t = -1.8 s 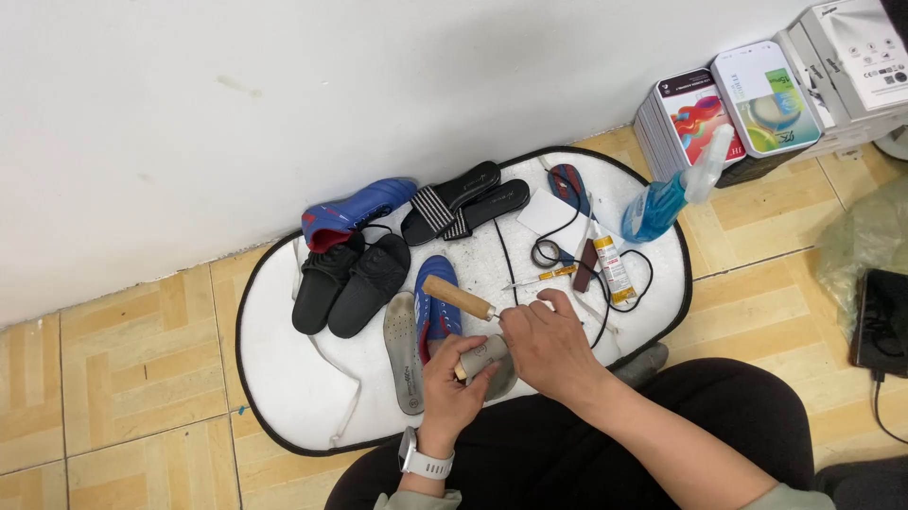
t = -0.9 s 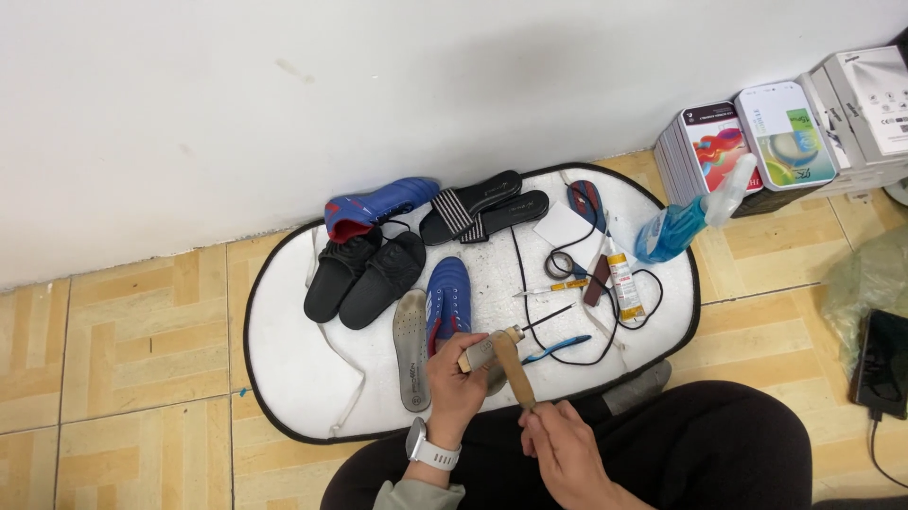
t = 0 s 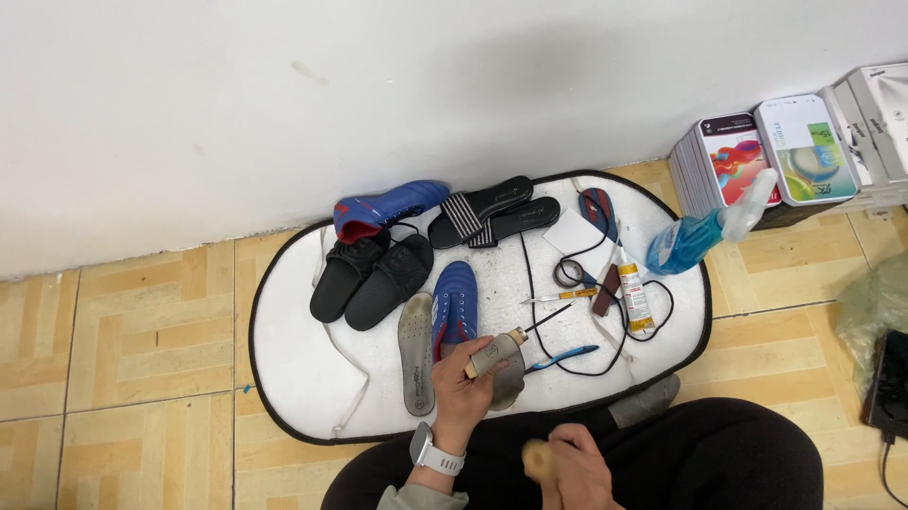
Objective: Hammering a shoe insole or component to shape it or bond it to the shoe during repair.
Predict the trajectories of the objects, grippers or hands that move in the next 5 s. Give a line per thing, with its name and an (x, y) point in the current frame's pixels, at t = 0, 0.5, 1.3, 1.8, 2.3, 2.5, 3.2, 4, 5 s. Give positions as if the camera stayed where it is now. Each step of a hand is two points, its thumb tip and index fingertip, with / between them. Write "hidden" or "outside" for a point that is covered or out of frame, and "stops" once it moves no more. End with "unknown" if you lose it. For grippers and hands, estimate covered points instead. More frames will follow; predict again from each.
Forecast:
wooden-handled tool with thick handle: (539, 460) (529, 407) (539, 373) (530, 368) (534, 404) (557, 446) (546, 368) (522, 371) (522, 374)
worn grey insole: (501, 366) (503, 369) (503, 365) (500, 373) (502, 363) (504, 364) (502, 376) (516, 384) (514, 386)
wooden-handled awl with dark shaft: (514, 339) (515, 339) (515, 352) (510, 354) (523, 347) (527, 353) (484, 375) stops
left hand: (503, 361)/(492, 343) (497, 363)/(494, 343) (516, 367)/(500, 350) (512, 373)/(499, 359) (515, 372)/(502, 351) (517, 377)/(505, 351) (520, 384)/(510, 358) (516, 382)/(513, 359) (521, 384)/(516, 365)
right hand: (543, 455)/(532, 473) (540, 436)/(526, 440) (552, 418)/(539, 408) (550, 425)/(538, 418) (559, 438)/(545, 437) (583, 423)/(569, 420) (587, 362)/(577, 370) (599, 357)/(574, 370) (596, 362)/(573, 374)

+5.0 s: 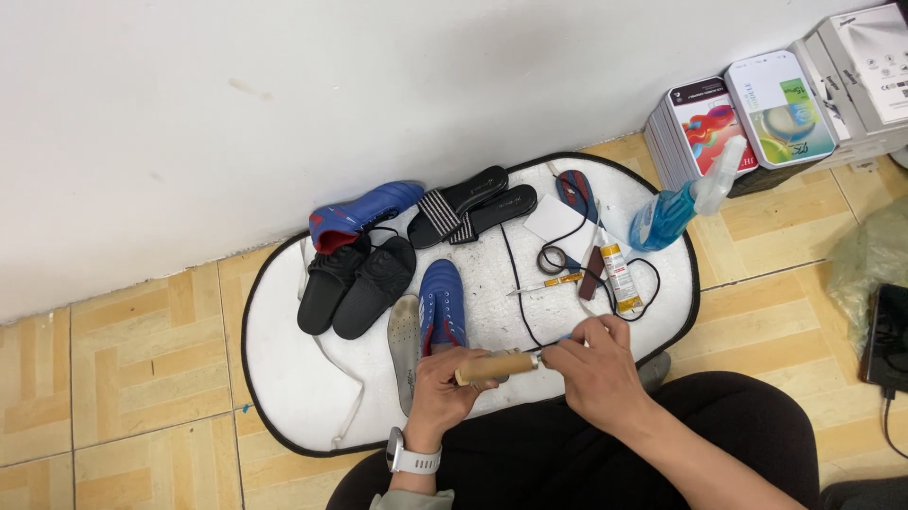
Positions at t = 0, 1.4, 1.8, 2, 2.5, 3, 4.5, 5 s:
wooden-handled tool with thick handle: (499, 367) (499, 366) (501, 360) (502, 357) (501, 358) (500, 358) (522, 391) (494, 367)
worn grey insole: (492, 380) (487, 380) (488, 375) (488, 374) (488, 373) (487, 372) (486, 360) (491, 352)
wooden-handled awl with dark shaft: (461, 377) (460, 378) (462, 374) (463, 372) (463, 373) (464, 371) (508, 349) (510, 347)

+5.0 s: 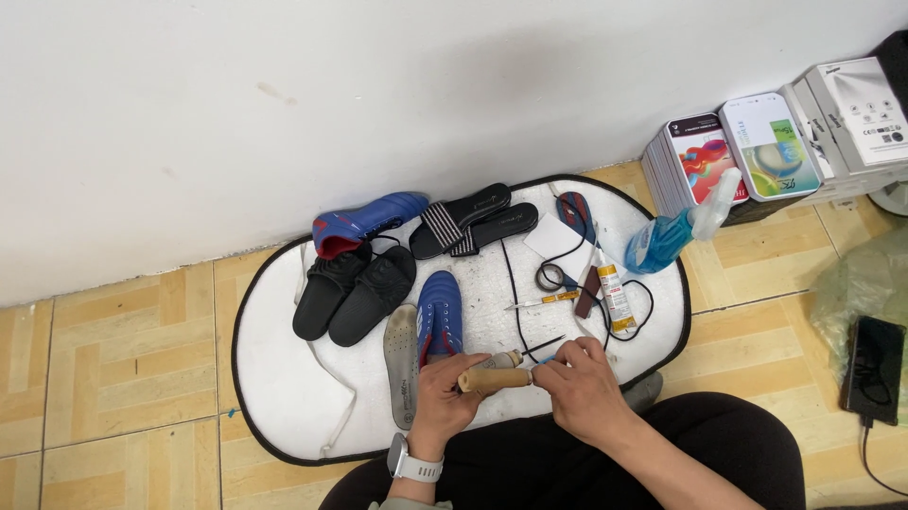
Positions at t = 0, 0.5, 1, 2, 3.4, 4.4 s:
wooden-handled tool with thick handle: (498, 378) (553, 398) (498, 370) (519, 390) (543, 371) (497, 344)
worn grey insole: (495, 363) (489, 368) (491, 359) (475, 358) (474, 355) (521, 419)
wooden-handled awl with dark shaft: (514, 358) (509, 356) (508, 353) (488, 337) (489, 335) (491, 382)
left hand: (488, 379)/(492, 358) (501, 379)/(489, 355) (488, 374)/(489, 355) (467, 360)/(470, 343) (484, 360)/(469, 343) (526, 386)/(513, 396)
right hand: (561, 370)/(542, 382) (573, 382)/(559, 380) (552, 376)/(543, 389) (531, 414)/(524, 415) (551, 403)/(543, 418) (538, 365)/(533, 367)

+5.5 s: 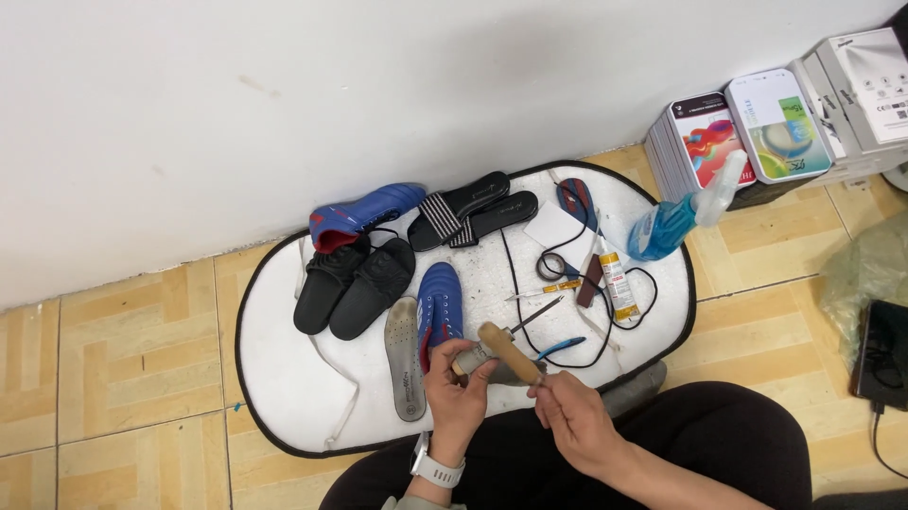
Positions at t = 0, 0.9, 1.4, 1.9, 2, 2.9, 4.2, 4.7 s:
wooden-handled tool with thick handle: (512, 356) (509, 361) (489, 366) (529, 403) (483, 366) (509, 373) (540, 324) (543, 303)
worn grey insole: (482, 364) (498, 377) (501, 365) (499, 362) (497, 357) (498, 351) (510, 394) (518, 389)
wooden-handled awl with dark shaft: (504, 336) (497, 327) (498, 325) (493, 322) (492, 320) (491, 317) (510, 337) (522, 342)
left hand: (492, 359)/(475, 346) (483, 356)/(474, 332) (477, 358)/(471, 331) (476, 358)/(470, 330) (466, 365)/(470, 330) (474, 355)/(467, 328) (484, 350)/(484, 339) (494, 354)/(502, 345)
right hand: (547, 391)/(537, 403) (538, 389)/(535, 400) (537, 396)/(528, 406) (534, 412)/(521, 410) (525, 397)/(519, 401) (533, 400)/(528, 408) (546, 365)/(538, 378) (554, 349)/(538, 354)

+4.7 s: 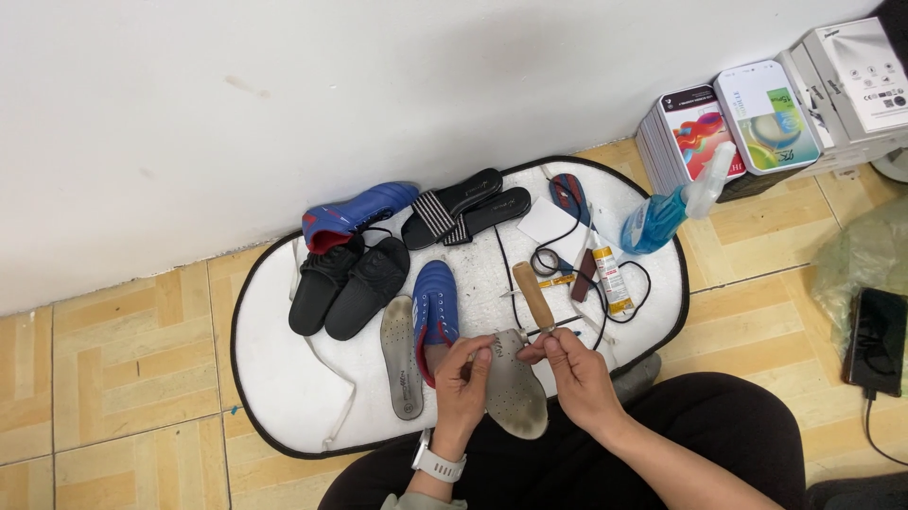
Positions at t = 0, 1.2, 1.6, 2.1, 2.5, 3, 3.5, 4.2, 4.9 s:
wooden-handled tool with thick handle: (535, 297) (508, 338) (492, 367) (497, 392) (494, 353) (486, 342) (480, 342) (496, 362) (479, 334)
worn grey insole: (512, 384) (494, 357) (501, 349) (501, 349) (501, 352) (498, 349) (492, 347) (484, 350) (482, 353)
wooden-handled awl with dark shaft: (515, 337) (490, 313) (493, 309) (492, 308) (486, 308) (476, 304) (464, 300) (475, 307) (476, 305)
left hand: (487, 350)/(495, 341) (479, 347)/(469, 322) (477, 350)/(469, 321) (475, 351)/(468, 321) (474, 347)/(462, 319) (465, 343)/(454, 317) (455, 342)/(444, 315) (459, 345)/(451, 318) (457, 345)/(451, 319)
right hand: (547, 343)/(531, 349) (530, 380)/(520, 378) (523, 398)/(527, 414) (521, 400)/(516, 404) (518, 390)/(515, 405) (523, 395)/(519, 401) (514, 406)/(510, 423) (522, 390)/(520, 400) (521, 387)/(518, 399)

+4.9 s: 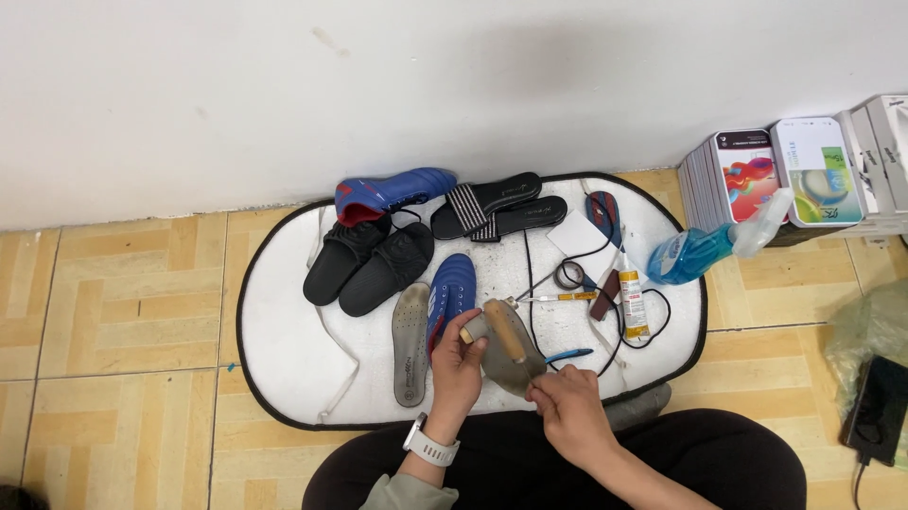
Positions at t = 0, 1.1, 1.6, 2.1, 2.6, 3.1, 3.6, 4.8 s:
wooden-handled tool with thick handle: (506, 333) (494, 370) (508, 338) (561, 371) (560, 377) (519, 346) (517, 325) (591, 291)
worn grey insole: (506, 353) (507, 345) (507, 353) (507, 348) (507, 350) (503, 348) (507, 355) (537, 394)
wooden-handled awl with dark shaft: (508, 305) (510, 305) (510, 304) (508, 304) (510, 304) (507, 302) (509, 308) (551, 337)
left hand: (483, 341)/(481, 314) (474, 348)/(482, 314) (484, 343)/(485, 314) (484, 340)/(481, 314) (483, 341)/(482, 314) (481, 341)/(482, 314) (482, 340)/(481, 314) (512, 350)/(516, 342)
right hand: (542, 393)/(537, 405) (539, 407)/(529, 418) (541, 398)/(533, 407) (557, 396)/(545, 400) (557, 397)/(545, 406) (557, 394)/(542, 400) (547, 386)/(537, 398) (564, 355)/(558, 369)

